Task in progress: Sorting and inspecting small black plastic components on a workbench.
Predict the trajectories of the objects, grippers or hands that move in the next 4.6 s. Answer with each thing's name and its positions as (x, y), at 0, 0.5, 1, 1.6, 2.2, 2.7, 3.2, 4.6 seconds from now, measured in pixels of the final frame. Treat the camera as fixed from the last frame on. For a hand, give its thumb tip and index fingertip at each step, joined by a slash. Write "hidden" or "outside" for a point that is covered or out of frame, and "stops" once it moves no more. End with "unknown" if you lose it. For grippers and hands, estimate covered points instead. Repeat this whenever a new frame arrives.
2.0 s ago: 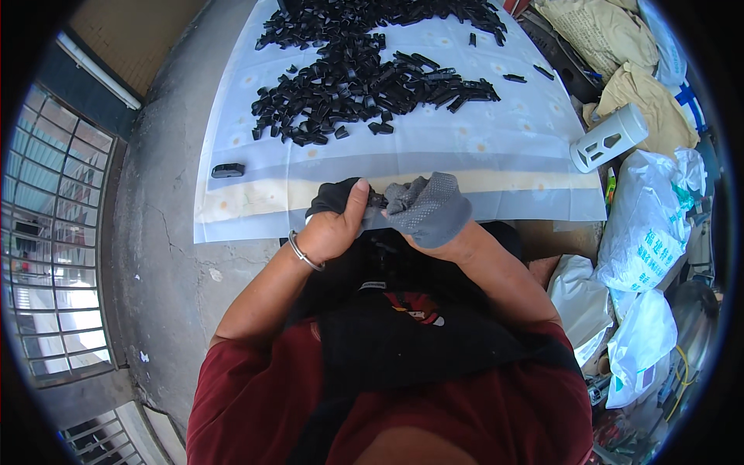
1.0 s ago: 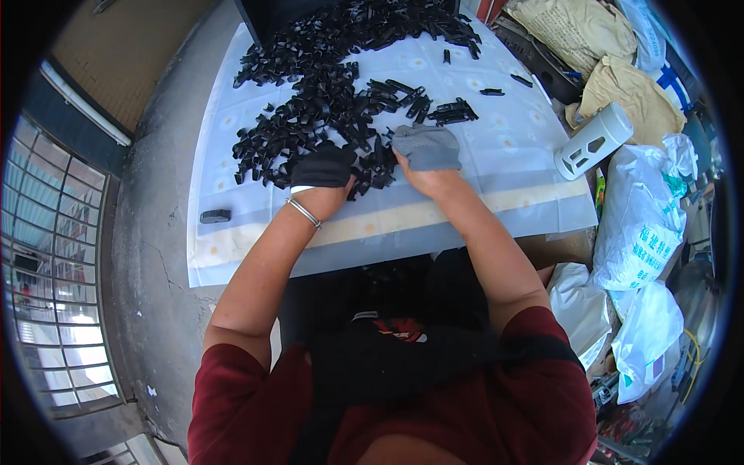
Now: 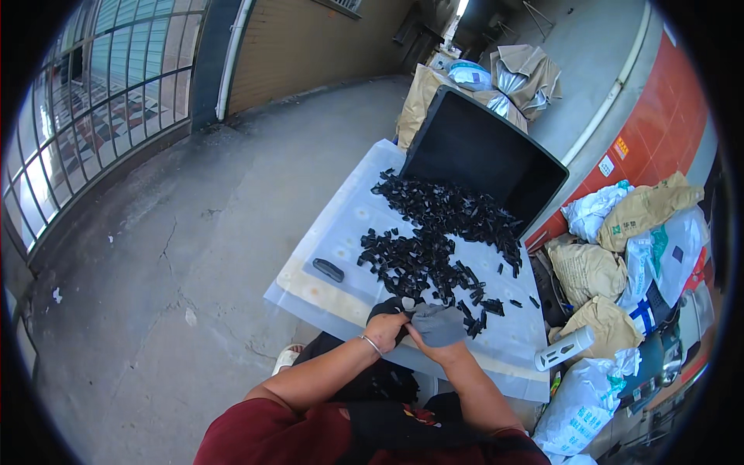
black plastic clip: hidden (389, 308) (356, 303) (361, 309) (376, 319) (419, 347) (419, 364) hidden
left hand: (413, 314)/(417, 304) (378, 302)/(389, 318) (344, 292)/(355, 309) (350, 296)/(353, 310) (361, 302)/(366, 326) (417, 329)/(406, 348) (430, 350)/(410, 352) (406, 330)/(402, 349)
right hand: (411, 324)/(417, 314) (383, 317)/(390, 317) (359, 311)/(363, 305) (362, 319)/(369, 316) (380, 331)/(384, 331) (426, 360)/(429, 356) (430, 371)/(426, 362) (433, 358)/(434, 348)

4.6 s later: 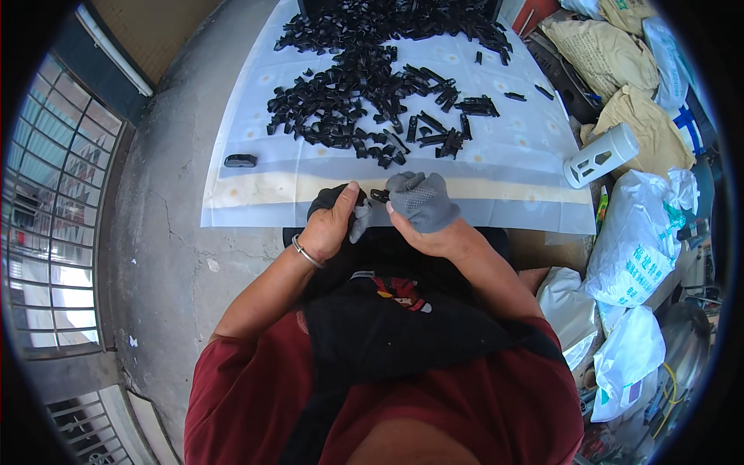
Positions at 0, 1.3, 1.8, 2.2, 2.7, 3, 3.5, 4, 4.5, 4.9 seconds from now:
black plastic clip: hidden hidden hidden hidden (378, 187) (378, 188) (376, 203) hidden hidden hidden
left hand: (346, 182)/(361, 203) (343, 154)/(346, 142) (362, 172)/(366, 167) (374, 172)/(378, 164) (368, 177)/(377, 188) (352, 167)/(363, 190) (368, 186)/(368, 202) (370, 166)/(374, 156) (345, 155)/(343, 149) (336, 159)/(331, 154)
right hand: (387, 209)/(388, 193) (402, 143)/(402, 134) (397, 125)/(400, 118) (397, 122)/(397, 114) (378, 197)/(384, 184) (391, 199)/(395, 193) (383, 217)/(380, 210) (457, 149)/(452, 134) (431, 161)/(426, 149) (411, 156)/(402, 142)

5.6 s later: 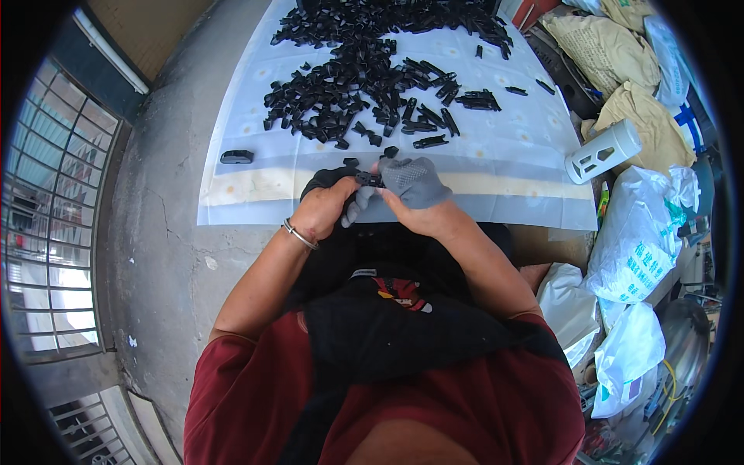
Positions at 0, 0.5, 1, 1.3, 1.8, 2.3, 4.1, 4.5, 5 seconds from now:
black plastic clip: (430, 142) (430, 142) (430, 142) (430, 142) (404, 158) (374, 177) hidden hidden hidden
small black plastic cap: (351, 162) (351, 162) (351, 162) (351, 162) (350, 162) (361, 174) hidden hidden hidden
left hand: (353, 178)/(362, 190) (353, 172)/(367, 186) (360, 176)/(359, 201) (366, 188)/(358, 199) (346, 163)/(346, 153) (366, 184)/(373, 179) (373, 187)/(370, 202) (387, 170)/(385, 154) (353, 163)/(354, 154)
right hand: (381, 190)/(378, 172) (366, 200)/(368, 178) (380, 208)/(384, 195) (377, 212)/(375, 200) (421, 156)/(417, 146) (374, 190)/(381, 182) (392, 222)/(383, 214) (422, 136)/(409, 125) (421, 140)/(408, 127)

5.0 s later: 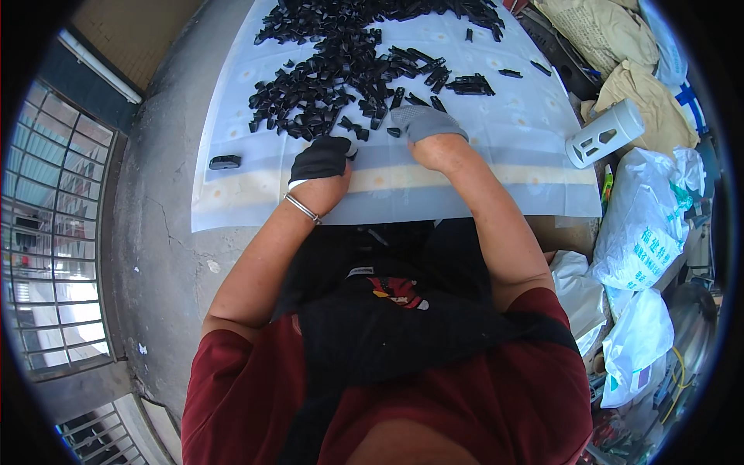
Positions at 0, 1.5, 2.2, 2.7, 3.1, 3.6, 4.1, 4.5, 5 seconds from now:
black plastic clip: (440, 109) (440, 109) (440, 109) (437, 112) (435, 114) (432, 116) (360, 161) (356, 167) (366, 167)
left hand: (342, 159)/(343, 150) (352, 175)/(356, 191) (358, 172)/(357, 189) (344, 155)/(336, 144) (343, 118)/(338, 107) (331, 147)/(327, 138) (342, 161)/(345, 155) (351, 165)/(356, 177) (340, 156)/(354, 175)
right hand: (412, 131)/(398, 118) (382, 205)/(387, 195) (383, 209)/(380, 202) (427, 133)/(431, 122) (437, 115)/(440, 99) (442, 132)/(440, 118) (366, 179)/(369, 162) (364, 182)/(364, 165) (377, 179)/(379, 169)

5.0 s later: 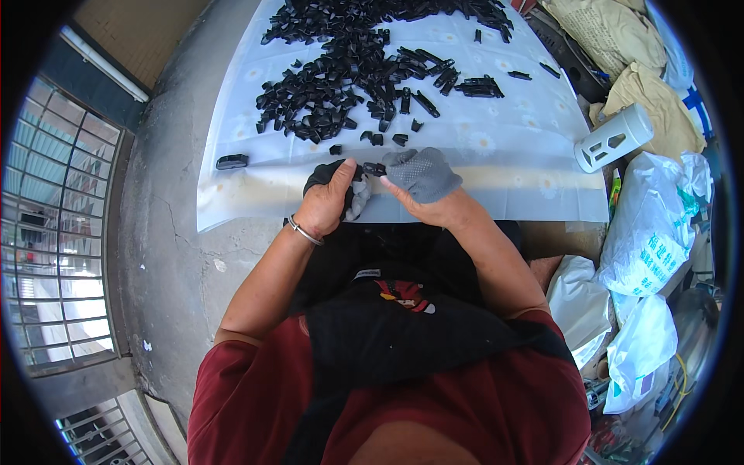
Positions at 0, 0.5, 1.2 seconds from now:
black plastic clip: (373, 170) (373, 175) (360, 201)
left hand: (347, 158)/(361, 177) (352, 157)/(360, 184) (359, 162)/(346, 169)
right hand: (384, 182)/(387, 171) (386, 190)/(389, 182) (378, 198)/(379, 188)

